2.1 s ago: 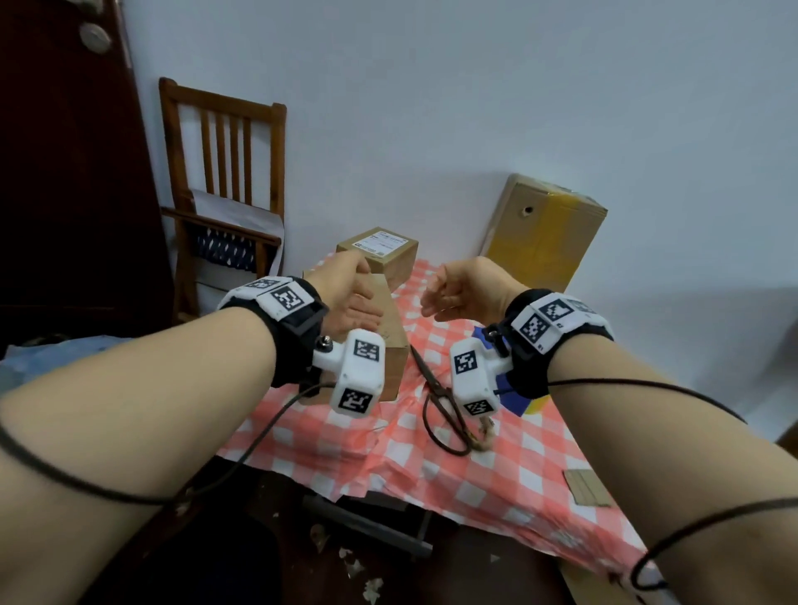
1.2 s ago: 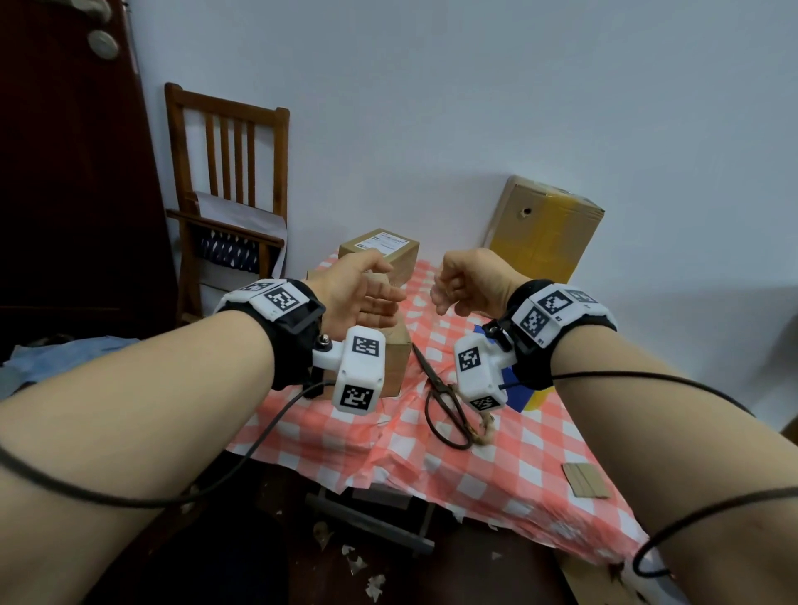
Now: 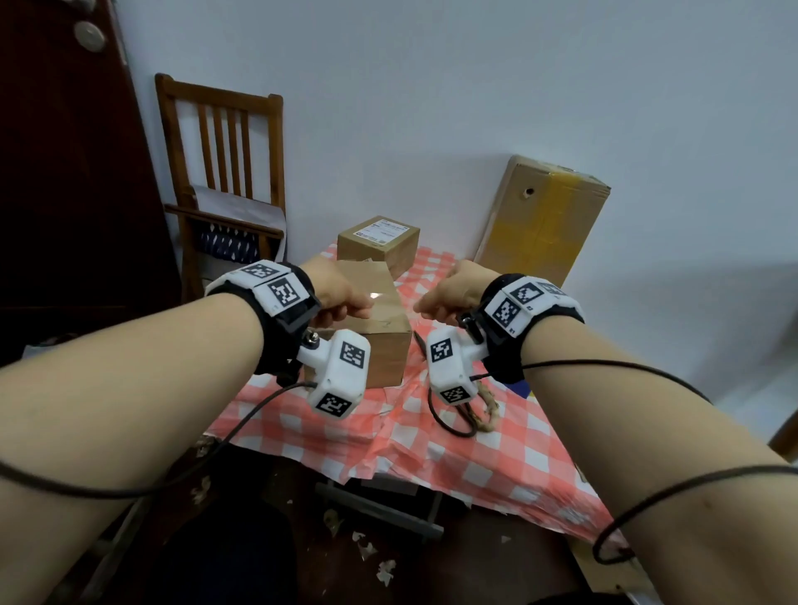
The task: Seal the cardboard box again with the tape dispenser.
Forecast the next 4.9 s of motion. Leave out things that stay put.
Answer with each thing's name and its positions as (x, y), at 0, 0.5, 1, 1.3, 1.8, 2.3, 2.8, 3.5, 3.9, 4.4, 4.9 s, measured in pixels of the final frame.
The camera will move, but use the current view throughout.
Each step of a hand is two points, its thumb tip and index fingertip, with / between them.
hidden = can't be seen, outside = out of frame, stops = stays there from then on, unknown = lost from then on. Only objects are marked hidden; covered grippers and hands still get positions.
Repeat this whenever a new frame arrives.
medium brown cardboard box: (372, 322) (372, 322) (372, 322) (372, 322) (372, 322) (372, 322) (348, 324) stops
strip of clear tape: (384, 298) (385, 314) (378, 314) (386, 316) (379, 327) (366, 332) hidden hidden hidden hidden hidden
left hand: (370, 305)/(362, 309) (366, 312)/(365, 311) (361, 312)/(355, 309) (381, 302)/(373, 313) (367, 315)/(358, 307) (340, 310)/(333, 299) (375, 334)/(372, 308) (374, 334)/(374, 323) (358, 341)/(369, 319) (353, 345)/(366, 305) (371, 343)/(362, 317)
right hand: (420, 315)/(428, 312) (427, 320)/(430, 315) (433, 307)/(430, 314) (422, 314)/(391, 289) (382, 321)/(407, 305) (384, 318)/(397, 317) (391, 317)/(391, 345) (367, 319)/(375, 327) (394, 341)/(389, 326) (410, 330)/(402, 332) (397, 304)/(405, 319)

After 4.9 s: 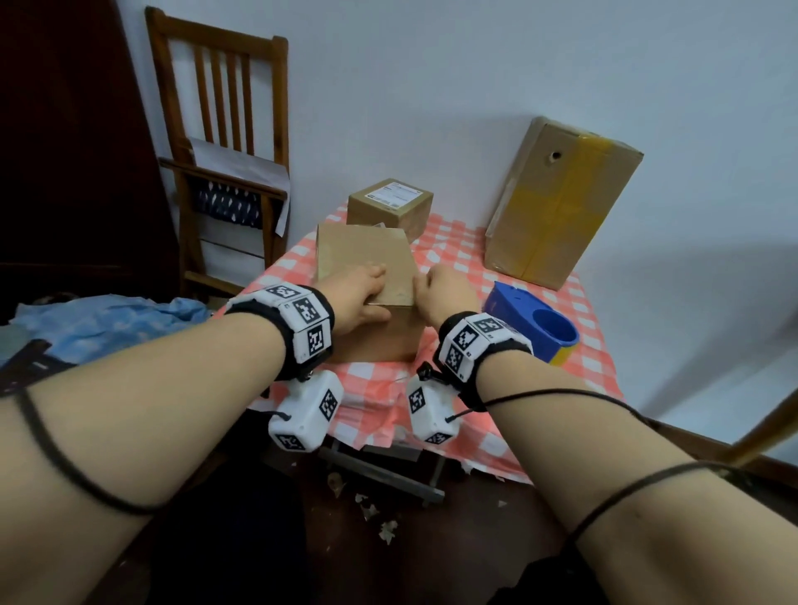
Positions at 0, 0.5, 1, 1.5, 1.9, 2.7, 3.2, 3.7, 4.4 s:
left hand: (390, 310)/(379, 283) (388, 309)/(379, 273) (391, 310)/(382, 275) (390, 309)/(379, 275) (386, 311)/(381, 269) (374, 313)/(352, 257) (374, 312)/(353, 257) (373, 312)/(351, 256) (385, 323)/(351, 254)
right hand: (417, 271)/(424, 286) (409, 272)/(418, 291) (396, 275)/(415, 294) (425, 292)/(422, 310) (424, 291)/(422, 299) (369, 294)/(390, 285) (385, 289)/(397, 286) (384, 292)/(398, 295) (416, 270)/(420, 288)

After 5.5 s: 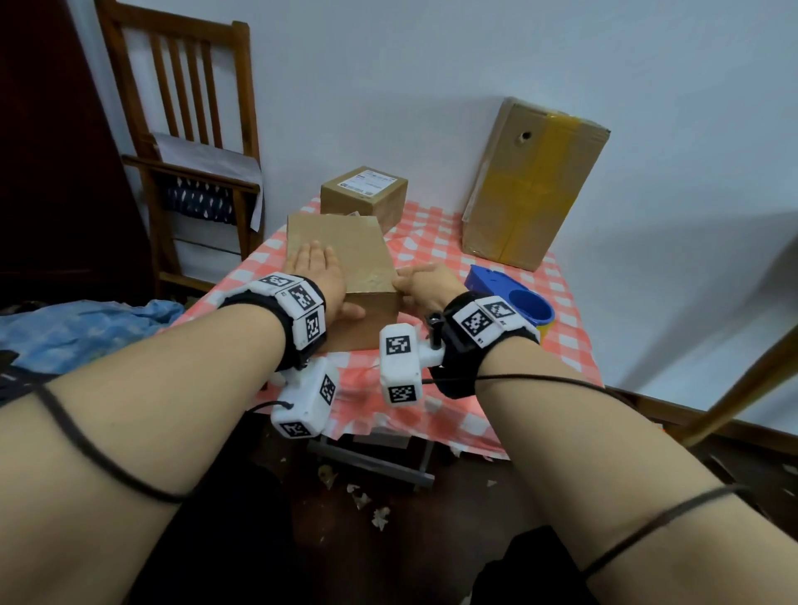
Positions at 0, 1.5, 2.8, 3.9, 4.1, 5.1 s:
left hand: (363, 311)/(323, 243) (360, 310)/(322, 245) (359, 311)/(321, 244) (359, 310)/(319, 244) (359, 309)/(320, 244) (373, 288)/(311, 236)
right hand: (393, 287)/(387, 287) (392, 259)/(394, 277) (388, 277)/(388, 291) (381, 264)/(392, 269) (363, 274)/(388, 272) (403, 268)/(392, 290)

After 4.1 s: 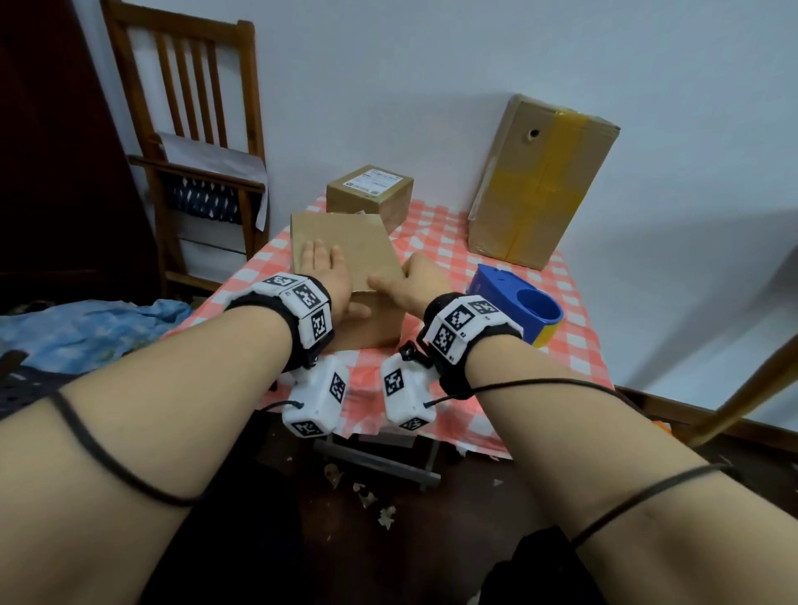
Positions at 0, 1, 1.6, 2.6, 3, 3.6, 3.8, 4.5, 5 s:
medium brown cardboard box: (350, 278) (352, 277) (367, 222) (379, 213) (424, 204) (426, 187) (405, 191) (398, 236) (426, 205)
left hand: (366, 309)/(327, 244) (380, 288)/(318, 236) (384, 254)/(297, 208) (360, 172)/(302, 145) (341, 179)/(341, 205) (385, 181)/(382, 177) (390, 165)/(385, 178) (358, 199)/(368, 199) (379, 238)/(387, 193)
right hand: (370, 274)/(395, 272) (410, 268)/(399, 289) (410, 256)/(429, 229) (396, 293)/(446, 197) (449, 202)/(466, 223) (499, 201)/(448, 224) (482, 209)/(442, 230) (443, 226)/(426, 196) (446, 224)/(447, 210)

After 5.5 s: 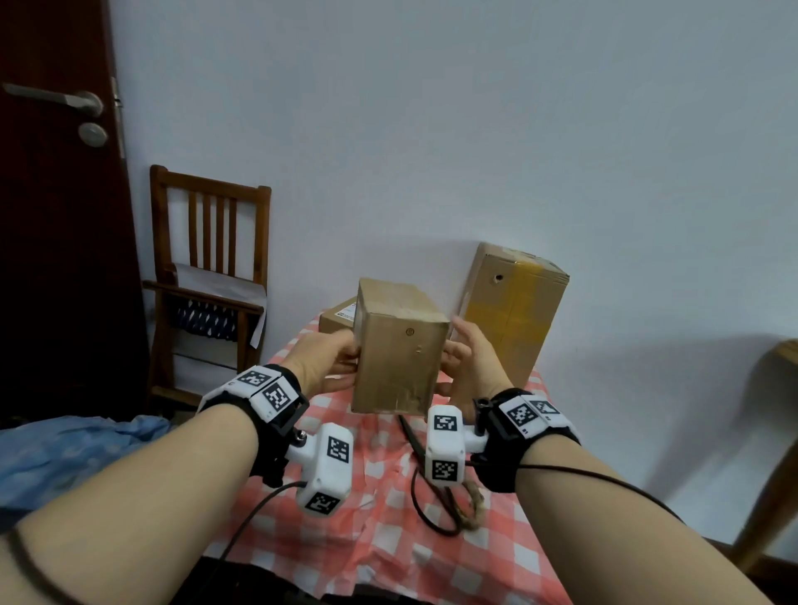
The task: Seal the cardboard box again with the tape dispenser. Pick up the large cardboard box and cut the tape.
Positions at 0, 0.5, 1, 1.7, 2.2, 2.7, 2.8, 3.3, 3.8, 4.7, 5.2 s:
medium brown cardboard box: (398, 347) (392, 309) (373, 277) (394, 272) stops
large cardboard box with yellow tape: (514, 314) (514, 314) (514, 314) (514, 314) (512, 312) (542, 291) (550, 284) (519, 275) (361, 339) (341, 373) (349, 410)
left hand: (361, 351)/(367, 353) (381, 296)/(373, 327) (365, 313)/(374, 312) (469, 294)/(477, 277) (483, 316)/(485, 291) (503, 298)/(501, 256) (505, 292)/(506, 247) (448, 257)/(454, 193) (328, 335)/(311, 309) (302, 354)/(279, 358) (312, 356)/(281, 366)
right hand: (440, 324)/(420, 342) (422, 324)/(417, 329) (414, 315)/(414, 306) (552, 321)/(558, 319) (536, 334)/(537, 320) (566, 320)/(573, 301) (576, 313)/(581, 294) (546, 278)/(565, 264) (414, 348)/(422, 319) (406, 351)/(410, 317) (405, 356)/(430, 358)

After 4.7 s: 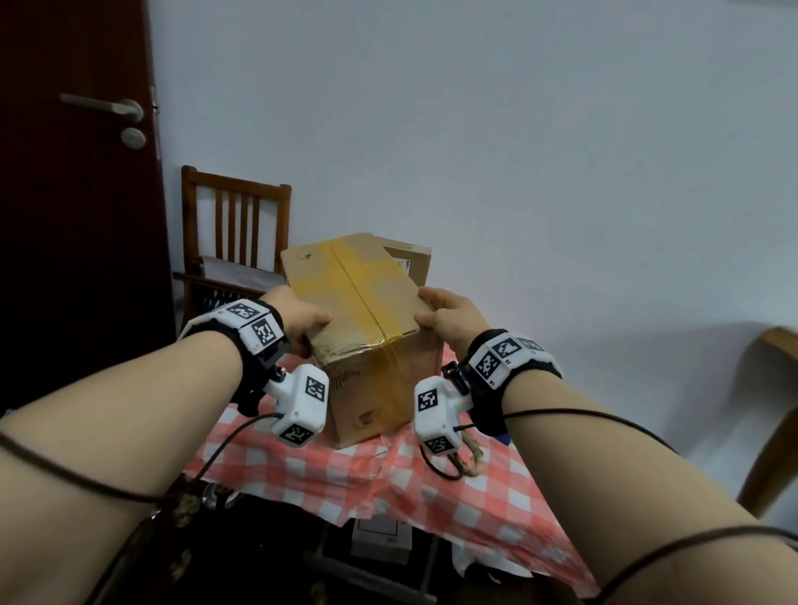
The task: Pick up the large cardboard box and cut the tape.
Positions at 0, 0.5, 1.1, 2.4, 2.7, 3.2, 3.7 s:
large cardboard box with yellow tape: (364, 334) (370, 364) (361, 284) (369, 337) stops
black metal scissors: (458, 460) (458, 460) (458, 460) (458, 460) (458, 460) (447, 430) (460, 406)
left hand: (331, 320)/(311, 325) (339, 322)/(314, 330) (320, 341)/(305, 320) (344, 306)/(341, 246) (362, 312)/(364, 242) (437, 386)/(447, 380) (413, 344)/(434, 319)
right hand: (417, 319)/(420, 293) (417, 323)/(437, 328) (407, 357)/(406, 343) (408, 290)/(419, 263) (441, 335)/(445, 314) (454, 435)/(464, 438) (448, 420)/(467, 432)

